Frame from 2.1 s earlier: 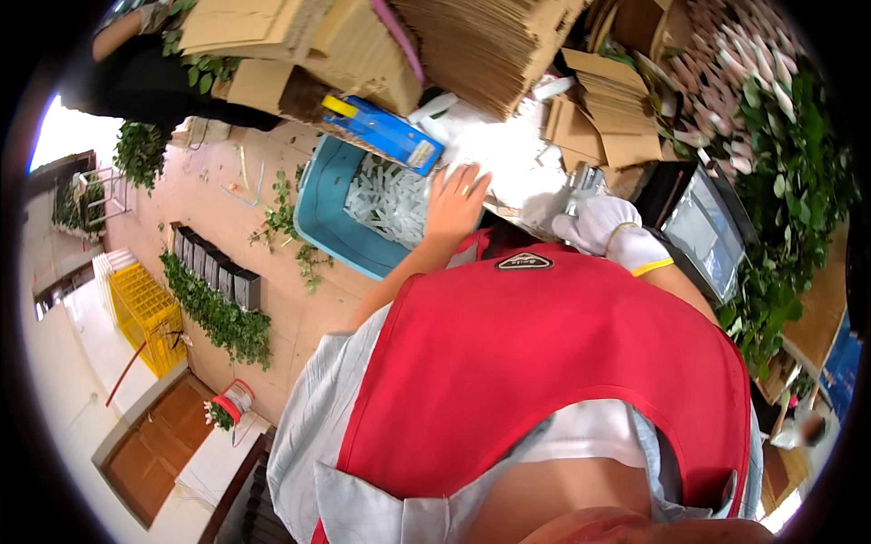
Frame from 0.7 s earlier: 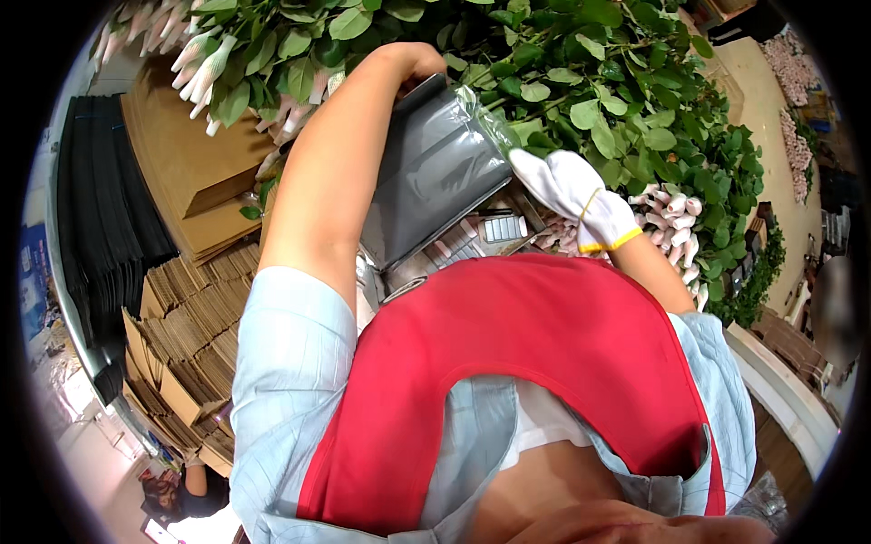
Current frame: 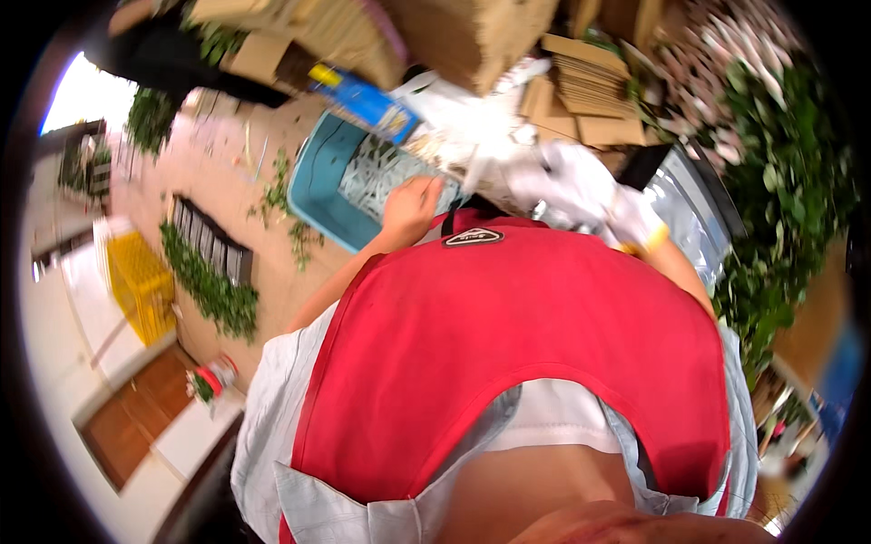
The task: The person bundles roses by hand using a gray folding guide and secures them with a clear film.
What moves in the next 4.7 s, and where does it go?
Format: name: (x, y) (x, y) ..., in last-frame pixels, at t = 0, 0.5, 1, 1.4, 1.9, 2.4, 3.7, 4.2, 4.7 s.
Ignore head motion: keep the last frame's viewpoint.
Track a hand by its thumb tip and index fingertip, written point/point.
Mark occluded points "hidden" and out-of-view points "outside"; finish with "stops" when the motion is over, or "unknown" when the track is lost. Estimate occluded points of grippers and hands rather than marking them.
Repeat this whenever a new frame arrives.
rose bundle wrapped in gray sheet and film: (694, 224) (694, 224) (727, 240) (725, 241) (700, 230) (744, 373) (388, 475) (328, 373) (368, 360)
left hand: (443, 178)/(441, 177) (430, 116)/(434, 124) (694, 182)/(706, 177) (663, 171)/(665, 139) (609, 113)/(594, 112) (787, 205)/(788, 232) (439, 468)/(409, 476) (372, 376)/(357, 381) (396, 355)/(390, 344)
right hand: (527, 169)/(510, 163) (446, 144)/(445, 160) (705, 229)/(691, 252) (706, 264)/(718, 225) (686, 165)/(679, 189) (709, 405)/(711, 398) (371, 430)/(389, 422) (320, 355)/(326, 345) (366, 353)/(365, 352)

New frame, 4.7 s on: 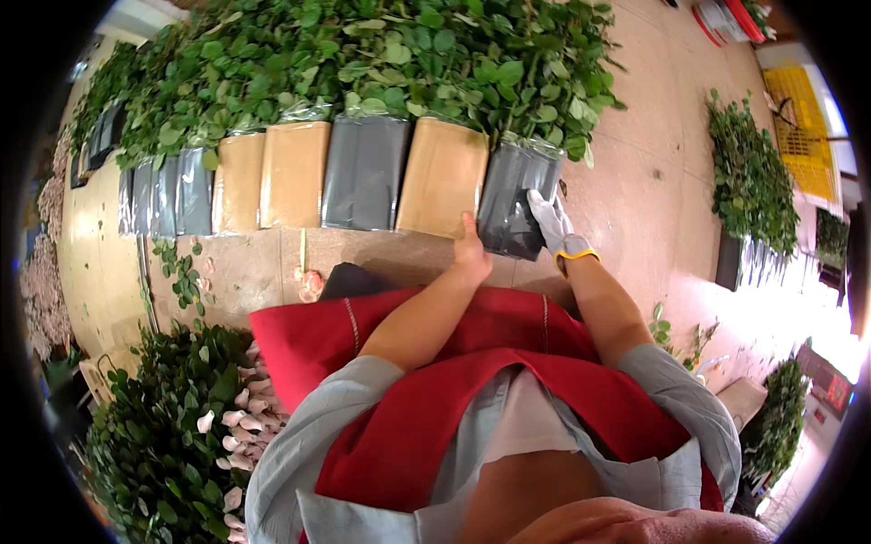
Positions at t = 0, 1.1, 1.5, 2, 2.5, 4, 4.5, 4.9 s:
rose bundle wrapped in gray sheet and film: (524, 184) hidden hidden (644, 494) (644, 494) hidden hidden hidden
left hand: (458, 209)/(478, 216) outside unknown
right hand: (530, 191)/(528, 179) (302, 495)/(279, 481) unknown

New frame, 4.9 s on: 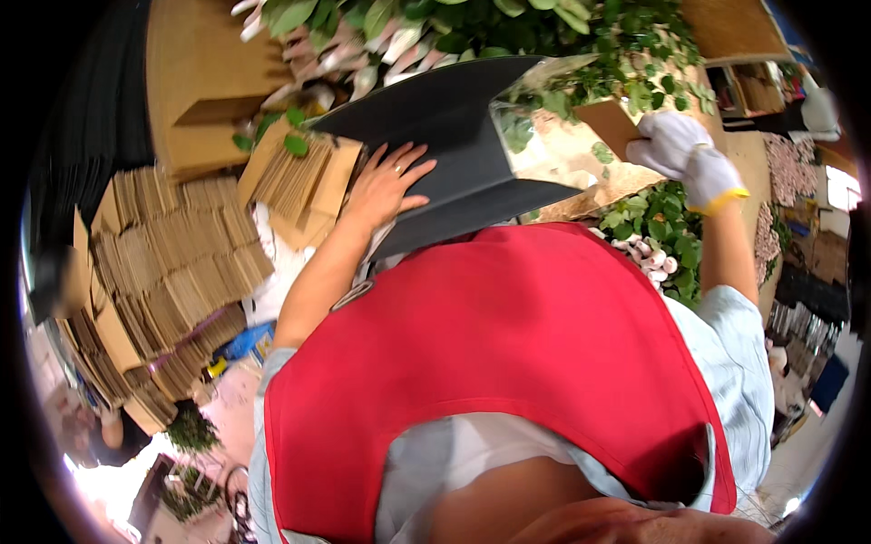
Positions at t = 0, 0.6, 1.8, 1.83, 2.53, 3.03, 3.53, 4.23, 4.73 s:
dark gray wrapping sheet with clear film: (446, 160) (447, 165) (439, 125) stops
small brown cardboard piece: (612, 128) (411, 170) (416, 170) (415, 171) (411, 160) stops
pink rose stem with leaves: hidden hidden outside outside (456, 168) (451, 176) (444, 169) (461, 173) (458, 180)
left hand: (426, 206)/(432, 166) (425, 200)/(432, 170) (423, 206)/(427, 180) (421, 206)/(426, 179) (397, 162)/(419, 174) (408, 218)/(413, 200) (404, 212)/(408, 192) (415, 211)/(419, 193) (410, 218)/(414, 190)
right hand: (637, 143)/(650, 144) (441, 188)/(459, 186) outside outside (586, 94)/(586, 96) outside outside (517, 100)/(522, 92) outside

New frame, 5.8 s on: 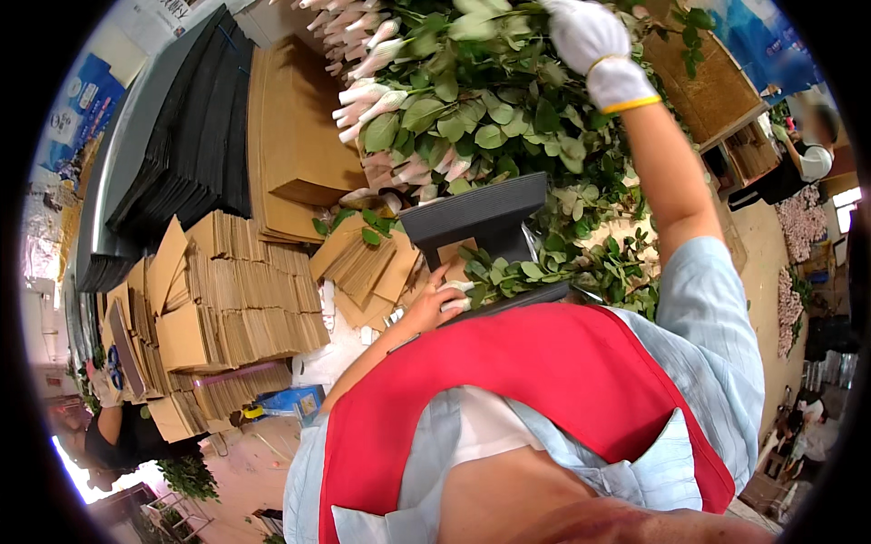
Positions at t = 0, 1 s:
left hand: (457, 310)/(461, 298) (405, 298)/(404, 286)
right hand: (559, 18)/(547, 5) (562, 140)/(546, 114)

